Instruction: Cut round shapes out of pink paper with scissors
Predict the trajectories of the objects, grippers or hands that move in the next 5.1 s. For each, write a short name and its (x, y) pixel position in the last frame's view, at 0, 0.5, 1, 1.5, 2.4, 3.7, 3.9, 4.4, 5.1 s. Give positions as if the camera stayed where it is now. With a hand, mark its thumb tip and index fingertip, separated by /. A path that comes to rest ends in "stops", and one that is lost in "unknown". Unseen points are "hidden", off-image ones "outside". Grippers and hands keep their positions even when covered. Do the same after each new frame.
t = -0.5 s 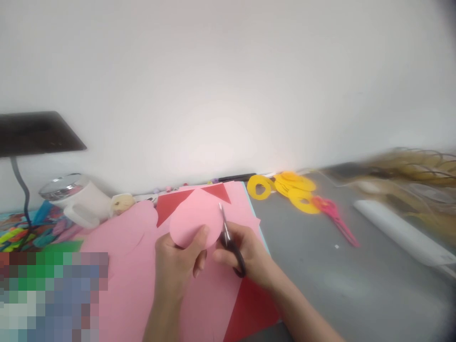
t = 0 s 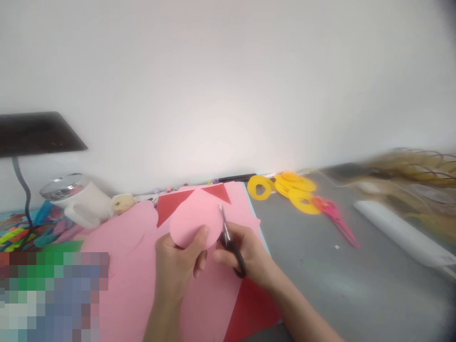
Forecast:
black-handled scissors: (229, 241) (228, 242) (228, 242) (229, 242) (228, 242) (228, 243) (228, 242) (228, 243) (242, 228)
left hand: (209, 228)/(196, 264) (209, 229)/(196, 263) (209, 230)/(196, 264) (208, 228)/(197, 264) (207, 228)/(197, 264) (206, 228)/(195, 259) (205, 228)/(193, 259) (206, 228)/(194, 261) (210, 226)/(204, 254)
right hand: (210, 260)/(218, 252) (211, 260)/(216, 252) (211, 261)/(214, 252) (211, 260)/(216, 253) (210, 261)/(221, 252) (207, 260)/(220, 253) (207, 260)/(220, 254) (207, 254)/(219, 252) (218, 230)/(227, 225)

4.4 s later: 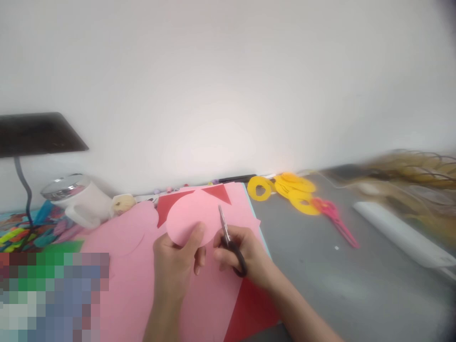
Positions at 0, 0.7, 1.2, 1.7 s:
black-handled scissors: (229, 243) (243, 228) (228, 243) (230, 242)
left hand: (206, 228)/(194, 261) (211, 226)/(205, 254) (209, 224)/(200, 256) (210, 227)/(204, 262)
right hand: (208, 254)/(219, 252) (219, 230)/(228, 226) (208, 260)/(222, 250) (211, 255)/(218, 250)

